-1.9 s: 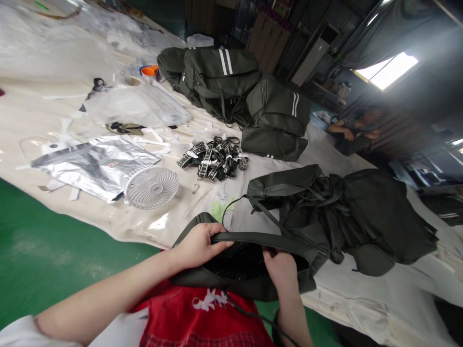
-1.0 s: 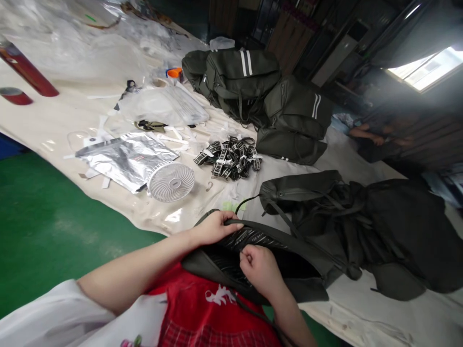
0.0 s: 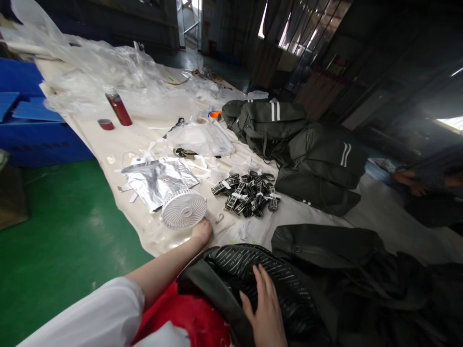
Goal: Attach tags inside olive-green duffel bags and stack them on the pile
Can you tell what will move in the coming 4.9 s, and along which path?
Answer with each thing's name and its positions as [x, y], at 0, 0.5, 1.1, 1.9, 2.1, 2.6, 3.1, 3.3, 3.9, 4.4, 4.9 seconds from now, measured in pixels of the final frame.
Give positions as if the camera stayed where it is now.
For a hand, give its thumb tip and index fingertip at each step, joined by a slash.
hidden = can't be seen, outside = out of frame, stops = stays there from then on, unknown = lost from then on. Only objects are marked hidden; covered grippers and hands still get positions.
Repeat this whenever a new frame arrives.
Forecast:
olive-green duffel bag: [250, 292] [261, 294] [257, 297] [264, 305] [264, 303] [270, 306] [271, 307] [267, 306] [265, 303] stops
left hand: [216, 227]/[213, 224] [206, 236]/[204, 233] [205, 237]/[202, 240] [251, 288]/[246, 291] [253, 298]/[247, 299] [247, 273]/[247, 272] [257, 276]/[255, 277] [254, 277]/[253, 279] [247, 275]/[246, 279] [245, 279]/[245, 281] [246, 284]/[246, 286]
right hand: [246, 291]/[253, 268] [249, 292]/[257, 269] [249, 295]/[257, 272] [273, 293]/[266, 279] [278, 292]/[267, 289] [266, 287]/[256, 295] [283, 298]/[278, 284] [287, 300]/[286, 284] [263, 294]/[259, 300] [258, 301]/[255, 305] [255, 291]/[251, 299]

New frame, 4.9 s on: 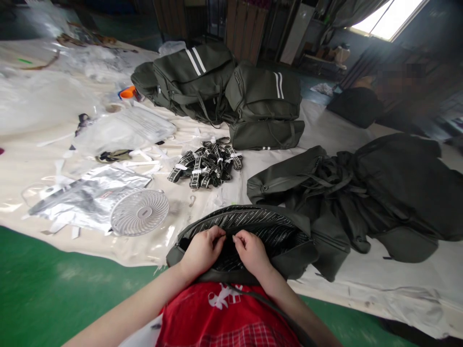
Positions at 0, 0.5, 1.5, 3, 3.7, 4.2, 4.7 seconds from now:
olive-green duffel bag: [245, 243] [244, 245] [227, 237] [230, 234] [230, 234] [240, 237] [247, 237]
small white fan: [140, 212] [140, 212] [144, 211] [136, 197] [144, 203] [112, 206] [77, 198]
left hand: [224, 238]/[226, 239] [219, 232]/[221, 230] [147, 212]/[125, 195] [137, 185]/[127, 178] [140, 186]/[139, 187] [100, 186]/[109, 183] [49, 177]/[65, 180]
right hand: [236, 238]/[235, 245] [233, 234]/[229, 239] [232, 235]/[227, 236] stops

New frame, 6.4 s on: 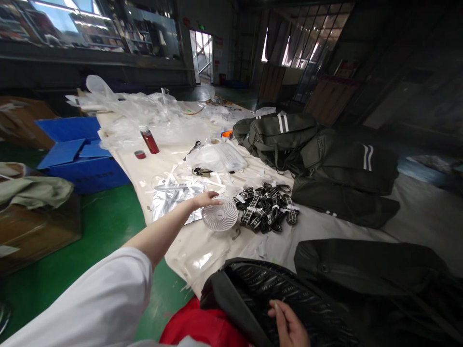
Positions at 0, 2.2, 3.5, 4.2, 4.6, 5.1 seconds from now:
olive-green duffel bag: [275, 301] [286, 329] [297, 333] [292, 326] stops
left hand: [222, 204]/[220, 197] outside/[279, 332] [259, 304]/[260, 289] [259, 286]/[259, 288] [267, 282]/[267, 291] [277, 296]/[272, 300]
right hand: [277, 309]/[271, 305] [279, 285]/[273, 292] [269, 301]/[260, 301] [276, 299]/[275, 282] [279, 299]/[277, 305] [284, 304]/[278, 303]

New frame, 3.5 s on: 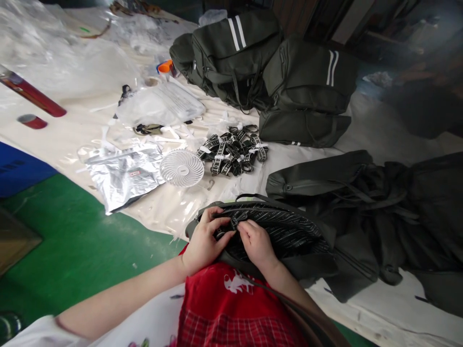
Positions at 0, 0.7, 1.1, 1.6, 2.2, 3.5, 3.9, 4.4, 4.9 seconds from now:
olive-green duffel bag: [264, 239] [259, 236] [259, 238] [259, 238] [260, 239] [257, 238] [259, 235] [257, 234] [252, 236]
black-and-white strap with tag: [235, 222] [237, 220] hidden hidden hidden hidden [231, 231] [228, 230] [238, 232]
left hand: [231, 232]/[231, 222] [228, 220]/[229, 221] [234, 215]/[236, 221] [245, 222]/[242, 226] [241, 229]/[244, 224] [241, 247]/[246, 246] [215, 256]/[220, 239] [212, 251]/[220, 243] [210, 249]/[215, 244]
right hand: [241, 227]/[234, 229] [247, 223]/[245, 212] [248, 223]/[248, 227] [252, 225]/[247, 226] [246, 235]/[240, 237] [242, 250]/[241, 258] [249, 244]/[247, 230] [239, 240]/[236, 235] [248, 247]/[244, 238]

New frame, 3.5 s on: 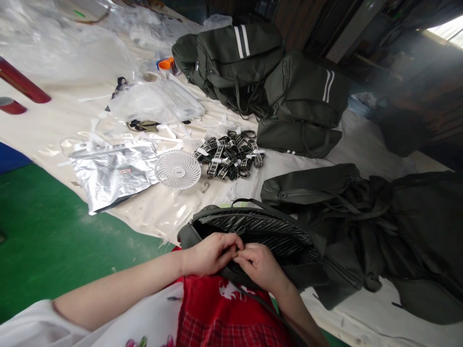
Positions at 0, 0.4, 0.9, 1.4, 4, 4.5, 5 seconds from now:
olive-green duffel bag: [253, 246] [255, 242] [253, 240] [249, 242] [274, 254] outside outside
left hand: [237, 255]/[242, 254] [211, 264]/[216, 246] [208, 258]/[215, 250] [205, 256]/[211, 251] unknown
right hand: [237, 258]/[236, 266] [244, 251]/[242, 237] [234, 247]/[230, 241] [243, 254]/[239, 244] [295, 309]/[298, 316] unknown

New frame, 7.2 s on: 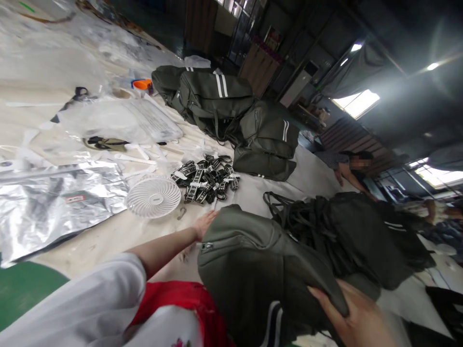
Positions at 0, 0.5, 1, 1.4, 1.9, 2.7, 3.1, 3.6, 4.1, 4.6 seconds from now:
olive-green duffel bag: [264, 275] [228, 266] [214, 281] [229, 280] [220, 284] [213, 275] [220, 280] [223, 274] [220, 278] [221, 280]
right hand: [316, 294]/[316, 295] [264, 276]/[256, 271] [261, 295]/[264, 266] [313, 265]/[307, 253] [278, 267]/[279, 280] [301, 283]/[295, 283] [290, 287]/[287, 283] [239, 311]/[234, 301] [235, 310]/[236, 314] [234, 313]/[234, 300]

